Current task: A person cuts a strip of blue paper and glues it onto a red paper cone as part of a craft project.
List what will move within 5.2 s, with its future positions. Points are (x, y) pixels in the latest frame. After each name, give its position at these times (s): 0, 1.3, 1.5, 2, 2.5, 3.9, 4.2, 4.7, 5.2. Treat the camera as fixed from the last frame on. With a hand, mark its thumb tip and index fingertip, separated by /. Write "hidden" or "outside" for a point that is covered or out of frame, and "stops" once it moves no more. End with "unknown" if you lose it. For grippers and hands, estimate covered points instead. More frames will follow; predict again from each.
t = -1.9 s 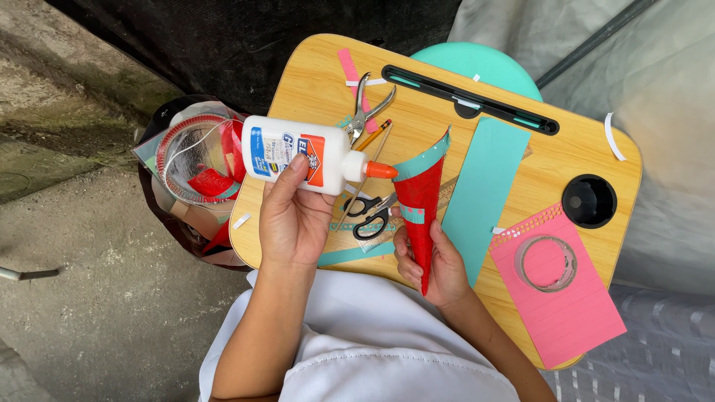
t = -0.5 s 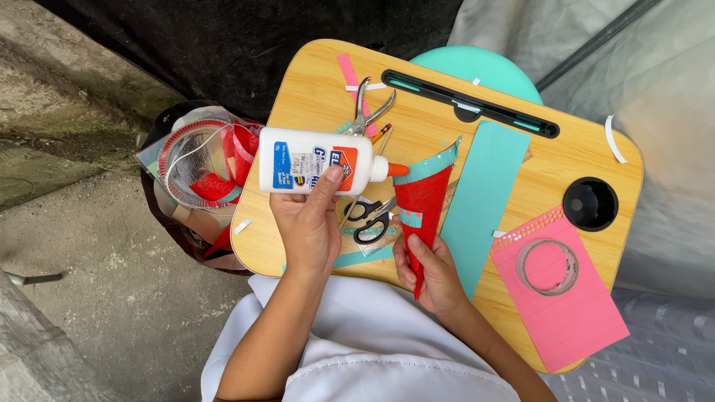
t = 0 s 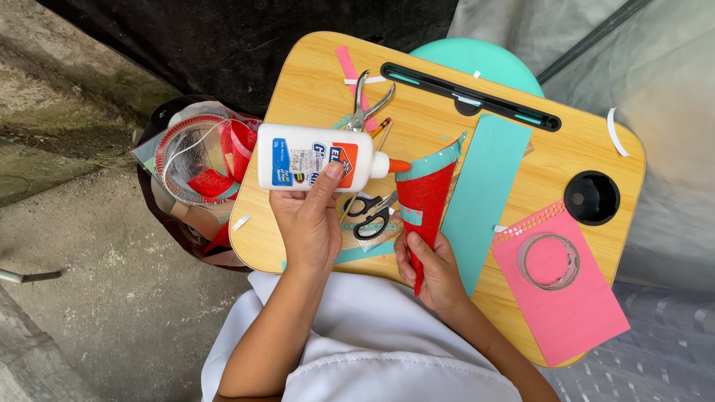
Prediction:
white glue bottle with orange tip: (320, 160) (310, 156) (310, 155) (313, 160) (316, 161) (295, 153) (296, 151) (312, 163) (315, 164)
left hand: (341, 163)/(315, 144) (297, 154)/(309, 142) (299, 154)/(307, 144) (331, 162)/(308, 143) (336, 164)/(311, 146) (282, 150)/(295, 137) (291, 153)/(291, 135) (331, 169)/(301, 143) (333, 172)/(302, 148)
right hand: (410, 230)/(401, 234) (428, 222)/(413, 225) (431, 221)/(411, 224) (425, 226)/(407, 231) (423, 227)/(405, 230) (439, 221)/(398, 215) (438, 222)/(401, 227) (437, 237)/(413, 242) (434, 238)/(412, 241)

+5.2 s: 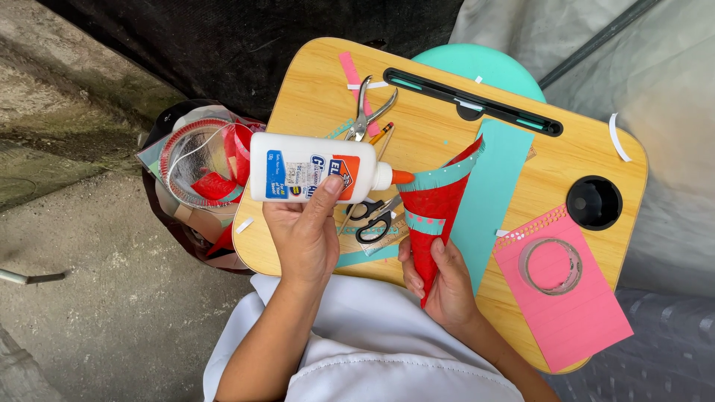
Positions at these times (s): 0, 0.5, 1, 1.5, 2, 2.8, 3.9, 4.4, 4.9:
white glue bottle with orange tip: (318, 170) (318, 171) (302, 164) (302, 168) (318, 175) (319, 176) (313, 173) stops
left hand: (336, 177)/(306, 153) (337, 177)/(304, 153) (299, 167)/(299, 147) (298, 172)/(294, 150) (337, 183)/(304, 157) (339, 184)/(304, 156) (332, 179)/(303, 157) (336, 180)/(303, 156) (330, 178)/(301, 157)
right hand: (436, 243)/(414, 245) (437, 245)/(415, 246) (444, 233)/(408, 221) (453, 234)/(406, 222) (447, 239)/(405, 222) (448, 238)/(415, 239) (455, 239)/(410, 222) stops

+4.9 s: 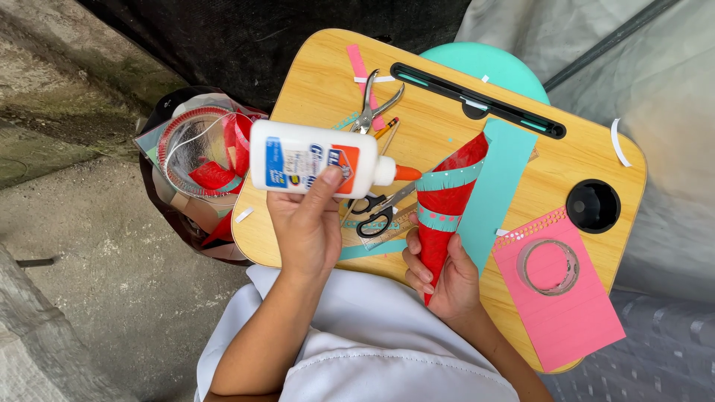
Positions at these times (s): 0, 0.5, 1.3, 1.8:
white glue bottle with orange tip: (320, 160) (305, 117) (346, 74) (343, 80)
red paper cone with blue strips: (441, 210) (443, 208) (455, 196) (463, 192)
left hand: (337, 168)/(308, 145) (274, 100)/(308, 107) (327, 72)/(354, 69) (322, 93)/(366, 91)
right hand: (456, 236)/(411, 217) (459, 227)/(414, 214) (463, 220)/(426, 203) (471, 216)/(438, 197)

